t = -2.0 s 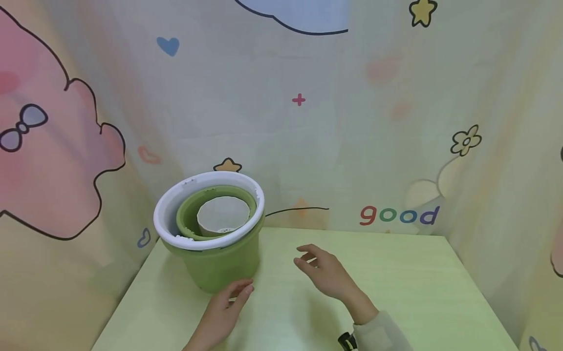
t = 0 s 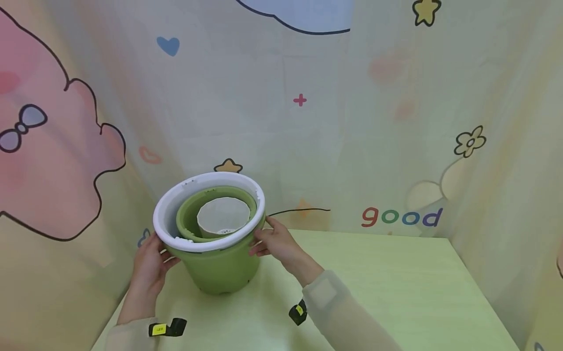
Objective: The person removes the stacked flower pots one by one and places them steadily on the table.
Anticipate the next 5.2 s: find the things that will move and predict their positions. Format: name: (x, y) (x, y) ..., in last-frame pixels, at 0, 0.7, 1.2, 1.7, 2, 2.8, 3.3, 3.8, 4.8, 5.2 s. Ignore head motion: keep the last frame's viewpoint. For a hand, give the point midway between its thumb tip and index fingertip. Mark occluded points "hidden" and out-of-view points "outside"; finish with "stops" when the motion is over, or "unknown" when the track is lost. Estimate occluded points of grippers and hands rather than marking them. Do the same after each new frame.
large green flower pot: (219, 265) (223, 275) (230, 289) (237, 298) (237, 301) stops
large white flower pot: (209, 213) (213, 221) (220, 229) (227, 236) (228, 240) stops
medium green flower pot: (216, 214) (220, 222) (226, 231) (233, 237) (234, 240) stops
small white flower pot: (223, 217) (227, 224) (233, 233) (240, 239) (241, 242) (241, 242) (241, 242) (241, 242) (241, 244) (236, 248)
left hand: (177, 222) (177, 230) (181, 242) (189, 250) (188, 253) (186, 246) stops
right hand: (260, 220) (267, 225) (275, 234) (284, 237) (285, 241) (294, 231) (278, 213) (243, 221) (238, 224) (243, 221)

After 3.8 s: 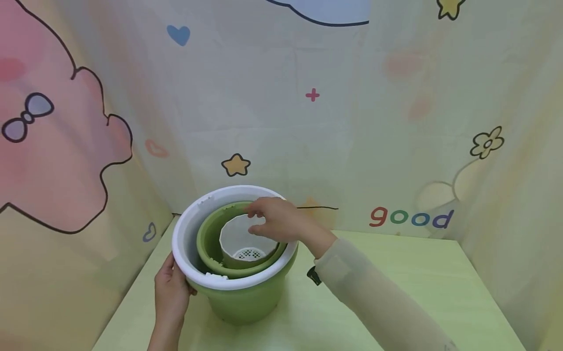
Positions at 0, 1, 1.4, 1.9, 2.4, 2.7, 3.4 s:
small white flower pot: (249, 241) (249, 242) (243, 246) (243, 246) (237, 237) (239, 229) (241, 208)
right hand: (251, 219) (246, 221) (251, 219) (258, 222) (256, 208) (259, 195) (268, 179)

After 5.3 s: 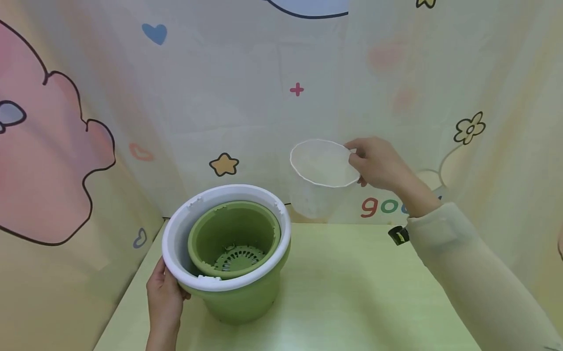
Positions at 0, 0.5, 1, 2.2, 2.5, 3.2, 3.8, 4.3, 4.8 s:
small white flower pot: (323, 176) (329, 188) (331, 198) (329, 212) (327, 215) (322, 221) stops
right hand: (344, 156) (351, 171) (351, 184) (349, 200) (346, 203) (343, 212) (343, 212) (344, 212) (330, 209)

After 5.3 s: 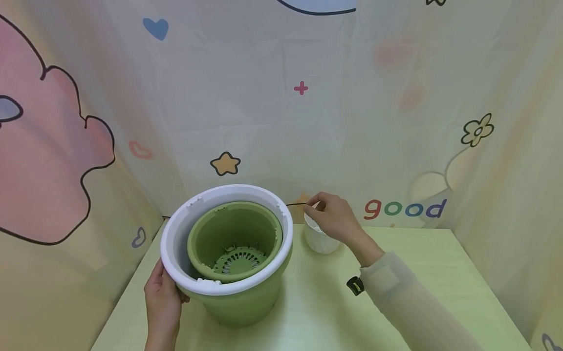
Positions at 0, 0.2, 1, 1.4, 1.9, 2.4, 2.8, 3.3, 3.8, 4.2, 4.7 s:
medium green flower pot: (235, 241) (235, 241) (235, 241) (235, 241) (233, 241) (228, 244) (227, 244) (226, 243) (228, 241) (226, 239) (225, 234)
right hand: (306, 206) (298, 202) (259, 209) (254, 214) (253, 216) (259, 224) (263, 222) (262, 219) (262, 217) (263, 214) (262, 204)

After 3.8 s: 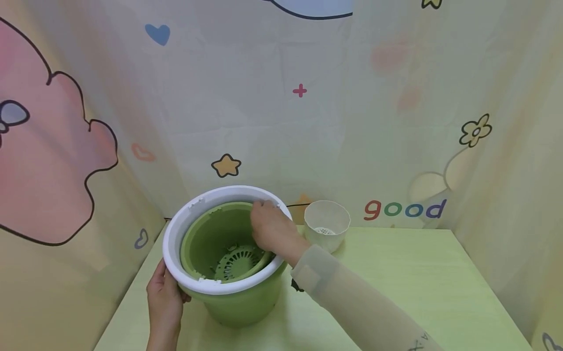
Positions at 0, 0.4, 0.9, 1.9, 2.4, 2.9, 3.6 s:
medium green flower pot: (229, 242) (227, 239) (225, 235) (223, 227) (223, 220) (226, 210) (229, 195)
right hand: (262, 218) (263, 214) (262, 204) (269, 194) (271, 174) (274, 164) (280, 152)

